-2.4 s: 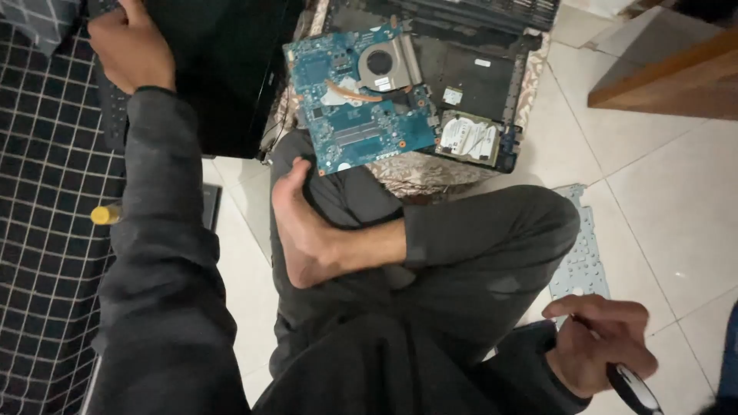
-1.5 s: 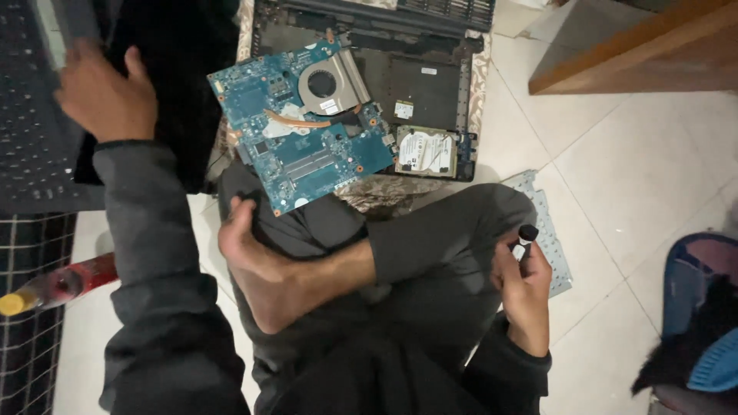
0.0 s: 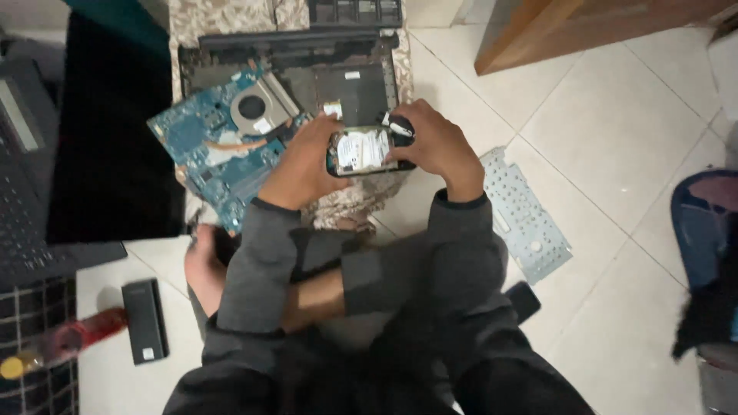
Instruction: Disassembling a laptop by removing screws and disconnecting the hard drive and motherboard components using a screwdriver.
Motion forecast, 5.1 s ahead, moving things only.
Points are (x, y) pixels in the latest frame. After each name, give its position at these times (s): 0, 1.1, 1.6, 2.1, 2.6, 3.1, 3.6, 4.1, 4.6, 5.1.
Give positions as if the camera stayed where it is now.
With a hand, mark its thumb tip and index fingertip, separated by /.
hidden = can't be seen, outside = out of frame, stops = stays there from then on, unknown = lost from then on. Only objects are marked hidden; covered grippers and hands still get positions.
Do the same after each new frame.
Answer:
black and white screwdriver: (399, 128) (413, 146) (413, 159) (405, 169) (434, 158) (375, 172) (360, 181) (376, 180) (390, 162) (409, 150)
blue motherboard with fan: (228, 148) (213, 186) (217, 189) (218, 194) (223, 193) (216, 193) (219, 193) (221, 193) (206, 197) (209, 199)
left hand: (346, 182)/(342, 132) (347, 219)/(344, 160) (354, 222)/(334, 166) (360, 219)/(335, 164) (402, 199)/(367, 170) (345, 227)/(337, 169) (337, 226)/(327, 182) (334, 224)/(316, 189) (338, 206)/(326, 172) (334, 207)/(332, 186)
right hand: (389, 160)/(396, 117) (401, 162)/(400, 141) (406, 195)/(405, 157) (409, 209)/(405, 173) (422, 183)/(425, 157) (372, 185)/(364, 161) (360, 227)/(342, 179) (371, 209)/(360, 168) (384, 178)/(377, 156) (397, 159)/(379, 154)

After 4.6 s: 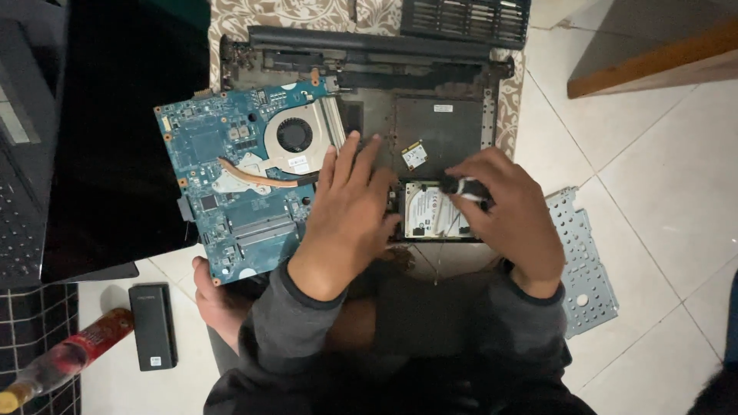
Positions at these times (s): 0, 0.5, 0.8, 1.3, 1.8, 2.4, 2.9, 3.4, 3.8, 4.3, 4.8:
black and white screwdriver: (465, 188) (499, 189) (481, 180) (464, 190) (457, 185) (440, 180) (422, 190) (431, 187) (429, 189) (432, 198) (409, 197)
left hand: (389, 217)/(389, 177) (384, 217)/(390, 194) (382, 214)/(385, 198) (387, 214)/(395, 178) (387, 218)/(398, 184) (393, 209)/(407, 149) (435, 214)/(409, 180) (430, 222)/(453, 157) (414, 216)/(448, 162) (439, 226)/(441, 186) (434, 224)/(432, 173)
right hand: (452, 203)/(452, 176) (484, 199)/(457, 178) (447, 184)/(452, 182) (434, 196)/(450, 177) (425, 193)/(430, 178) (425, 197)/(413, 170) (418, 209)/(423, 172) (421, 209)/(415, 197) (429, 205)/(424, 190) (417, 217)/(411, 193) (431, 223)/(440, 199)

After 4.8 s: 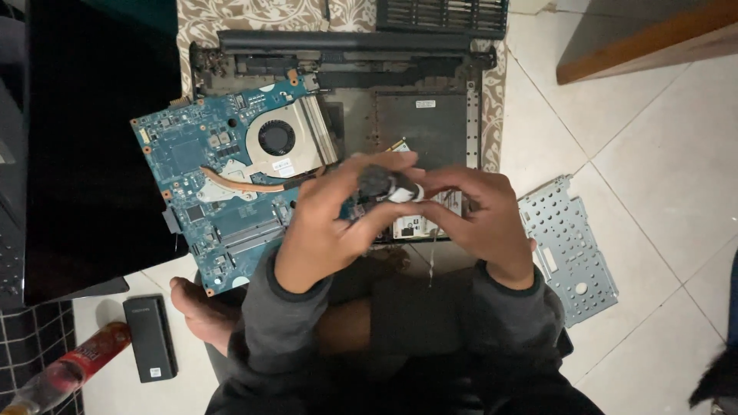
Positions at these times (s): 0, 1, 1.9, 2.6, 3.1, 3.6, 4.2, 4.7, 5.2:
black and white screwdriver: (390, 187) (522, 53) (488, 107) (491, 113) (490, 116) (492, 116) (486, 116) (498, 116) (541, 143)
left hand: (414, 213)/(408, 160) (423, 216)/(426, 170) (407, 185)/(394, 173) (409, 188)/(400, 158) (424, 188)/(413, 166) (429, 179)/(419, 165) (432, 177)/(424, 165) (427, 186)/(427, 160) (434, 196)/(431, 188)
right hand: (417, 213)/(424, 188) (480, 84)/(490, 57) (450, 148)/(462, 110) (448, 153)/(462, 114) (452, 153)/(462, 121) (451, 153)/(460, 121) (444, 160)/(454, 129) (455, 152)/(461, 129) (476, 182)/(502, 144)

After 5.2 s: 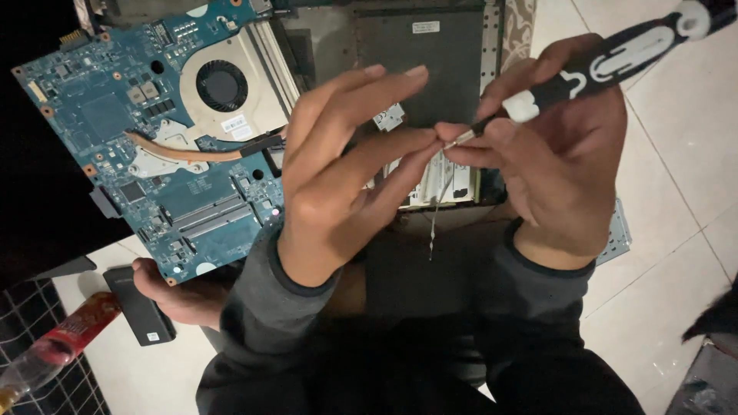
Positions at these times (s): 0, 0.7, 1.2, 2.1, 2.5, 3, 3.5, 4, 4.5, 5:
black and white screwdriver: (605, 63) (629, 126) (624, 129) (625, 153) (603, 155) (585, 207) (598, 224) (607, 234) (362, 389) hidden
tiny screw: (443, 145) (456, 171) (457, 168) (452, 184) (446, 176) (443, 159) (439, 172) (436, 181) (378, 266) (327, 341)
left hand: (435, 148)/(431, 138) (455, 181)/(447, 168) (451, 174)/(444, 161) (451, 191)/(438, 175) (443, 183)/(432, 169) (436, 180)/(431, 165) (426, 179)/(425, 164) (427, 184)/(423, 174) (331, 363)/(301, 381) (304, 351)/(291, 353)
right hand: (496, 126)/(542, 67) (519, 166)/(585, 117) (519, 161)/(589, 111) (524, 197)/(585, 128) (490, 204)/(582, 132) (477, 189)/(559, 173) (489, 223)/(549, 193) (493, 233)/(538, 192) (379, 384)/(385, 384) (371, 367)/(327, 385)

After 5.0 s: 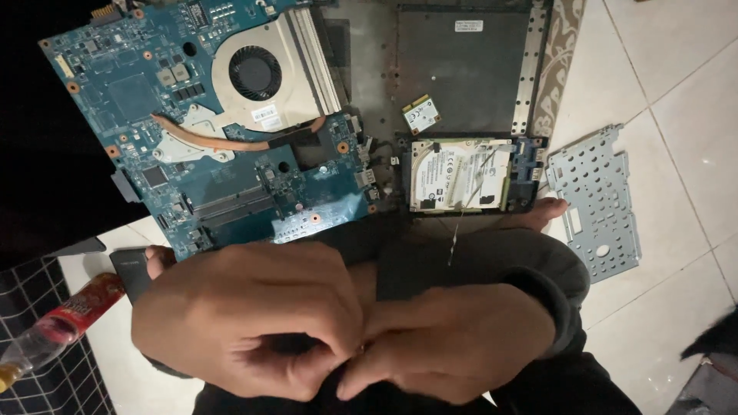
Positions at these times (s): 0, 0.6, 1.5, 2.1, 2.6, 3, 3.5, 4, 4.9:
small white wireless card: (421, 114) (421, 114) (450, 92) (474, 79) stops
tiny screw: (362, 347) (357, 326) (349, 290) (313, 183) (324, 254) (332, 307) hidden hidden hidden
left hand: (336, 354)/(328, 358) (326, 315)/(307, 316) (344, 303)/(329, 295) (325, 200)/(271, 159) (338, 311)/(336, 305) (328, 337)/(307, 329) (329, 319)/(301, 300) (334, 315)/(308, 290) (318, 306)/(314, 273)
right hand: (394, 373)/(352, 389) (378, 320)/(390, 324) (460, 99)/(465, 87) (584, 109)/(609, 54) (372, 342)/(360, 340) (390, 347)/(353, 317) (349, 330)/(356, 309) (350, 295)/(350, 289) (378, 309)/(353, 287)

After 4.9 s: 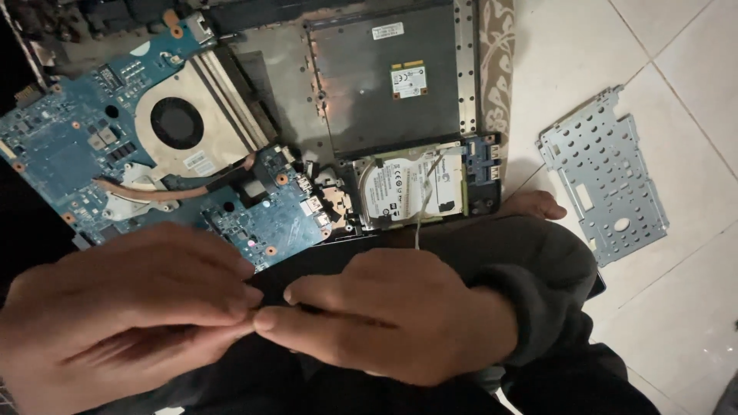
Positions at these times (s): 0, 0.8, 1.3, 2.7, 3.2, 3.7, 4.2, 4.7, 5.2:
black and white screwdriver: hidden hidden hidden (472, 239) (514, 233) (491, 157) (449, 166) (464, 195) (511, 273)
tiny screw: hidden hidden hidden hidden (359, 170) (360, 216) (360, 251) (364, 258) (376, 270)
left hand: (255, 333)/(236, 306) (373, 193)/(377, 180) (340, 221)/(346, 209) (360, 173)/(370, 165) (346, 177)/(333, 178) (354, 256)/(336, 261) (359, 259)/(345, 256) (366, 263)/(337, 251) (372, 276)/(326, 273)
right hand: (302, 336)/(265, 320) (460, 235)/(418, 206) (413, 234)/(391, 220) (429, 216)/(437, 184) (426, 215)/(395, 171) (412, 223)/(391, 203) (394, 251)/(390, 226) (393, 273)/(392, 224) (421, 304)/(426, 274)

